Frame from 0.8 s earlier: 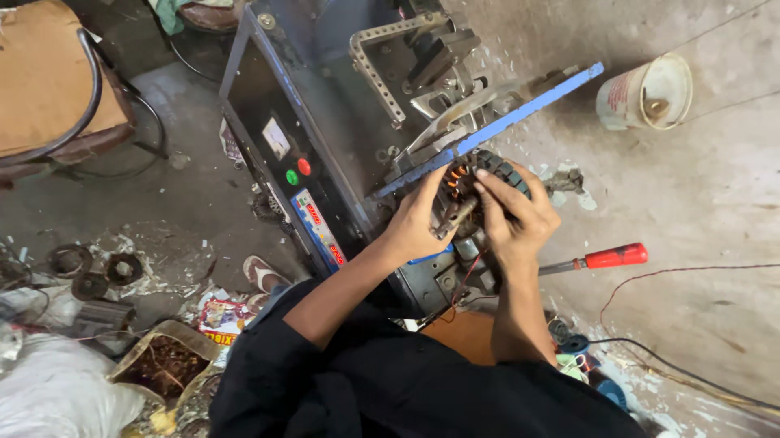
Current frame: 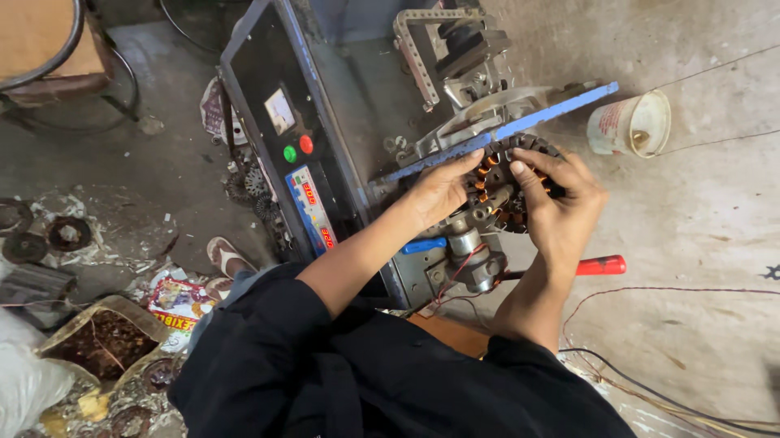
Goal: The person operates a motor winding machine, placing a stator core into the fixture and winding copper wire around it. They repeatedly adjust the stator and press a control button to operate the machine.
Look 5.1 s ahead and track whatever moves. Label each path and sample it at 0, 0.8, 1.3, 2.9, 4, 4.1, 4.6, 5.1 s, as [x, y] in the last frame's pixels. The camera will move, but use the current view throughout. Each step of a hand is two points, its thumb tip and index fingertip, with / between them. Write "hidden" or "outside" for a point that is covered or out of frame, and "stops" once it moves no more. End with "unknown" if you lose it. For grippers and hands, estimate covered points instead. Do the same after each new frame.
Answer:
stator core with copper windings: [518, 183] [513, 177] [518, 178] [566, 177] [524, 176] stops
left hand: [477, 154]/[490, 149] [463, 149]/[474, 141] [318, 177]/[312, 174] [502, 305]/[538, 300] [470, 171]/[487, 148] [471, 173]/[487, 149] [465, 174]/[483, 149] [465, 176]/[483, 150]
right hand: [516, 166]/[526, 149] [511, 147]/[523, 135] [512, 155]/[515, 128] [518, 152]/[531, 123] [517, 160]/[519, 130] stops

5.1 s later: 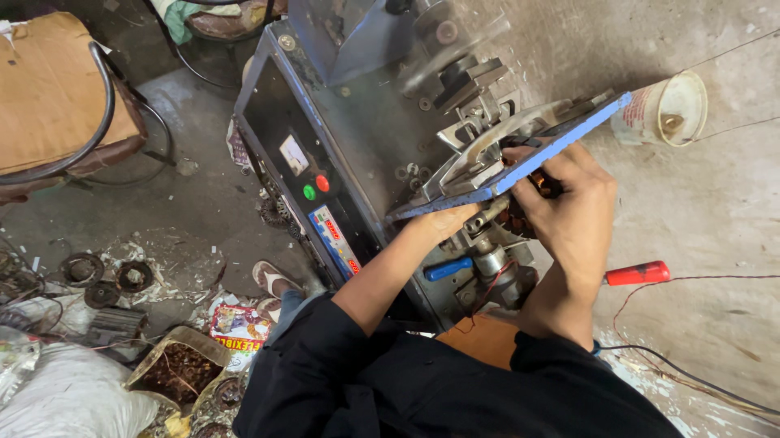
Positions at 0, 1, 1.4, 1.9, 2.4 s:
left hand: [468, 190]/[485, 161] [477, 178]/[496, 152] [488, 193]/[498, 173] [466, 187]/[487, 161] [474, 184]/[487, 161]

